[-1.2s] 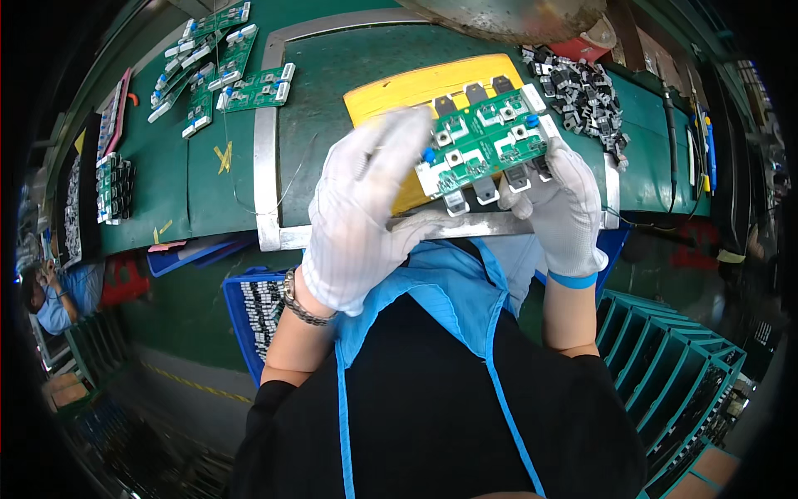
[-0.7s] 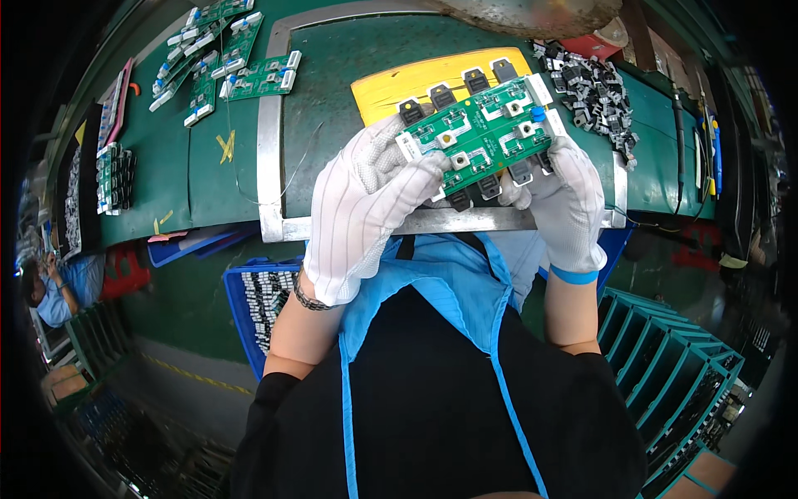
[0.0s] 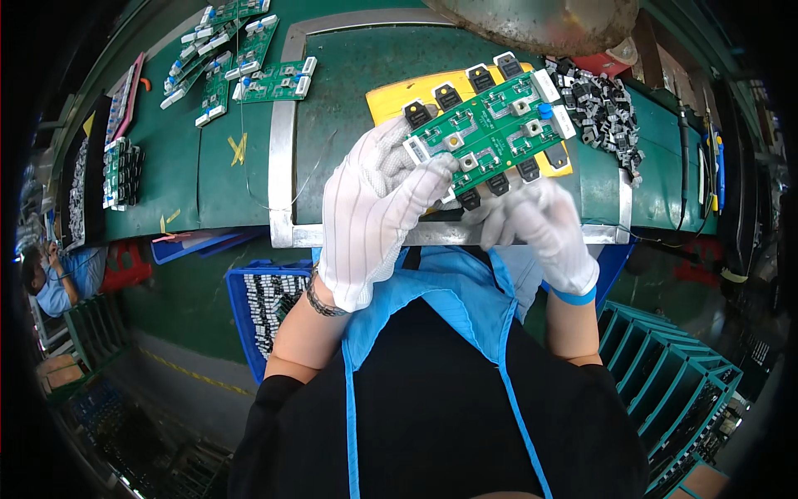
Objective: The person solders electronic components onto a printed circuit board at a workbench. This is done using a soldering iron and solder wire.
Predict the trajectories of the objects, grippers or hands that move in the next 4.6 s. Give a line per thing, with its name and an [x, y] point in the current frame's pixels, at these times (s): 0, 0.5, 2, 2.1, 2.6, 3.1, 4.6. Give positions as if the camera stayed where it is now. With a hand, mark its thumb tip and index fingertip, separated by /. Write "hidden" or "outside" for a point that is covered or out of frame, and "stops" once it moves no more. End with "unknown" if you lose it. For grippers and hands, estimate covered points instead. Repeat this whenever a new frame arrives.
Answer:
green circuit board with black transistors along its edges: [489, 132] [499, 135] [487, 128] [490, 135] [476, 135] [130, 180] [112, 174]
left hand: [449, 177]/[434, 140] [459, 180]/[426, 130] [455, 192]/[431, 140] [451, 202]/[445, 160] [431, 208]/[436, 165] [131, 213]/[123, 201] [98, 193]/[92, 218]
right hand: [510, 195]/[490, 201] [489, 227]/[475, 200] [488, 201]/[477, 188] [536, 172]/[497, 178] [523, 181]/[519, 147] [538, 166]/[505, 161] [511, 178]/[491, 174]

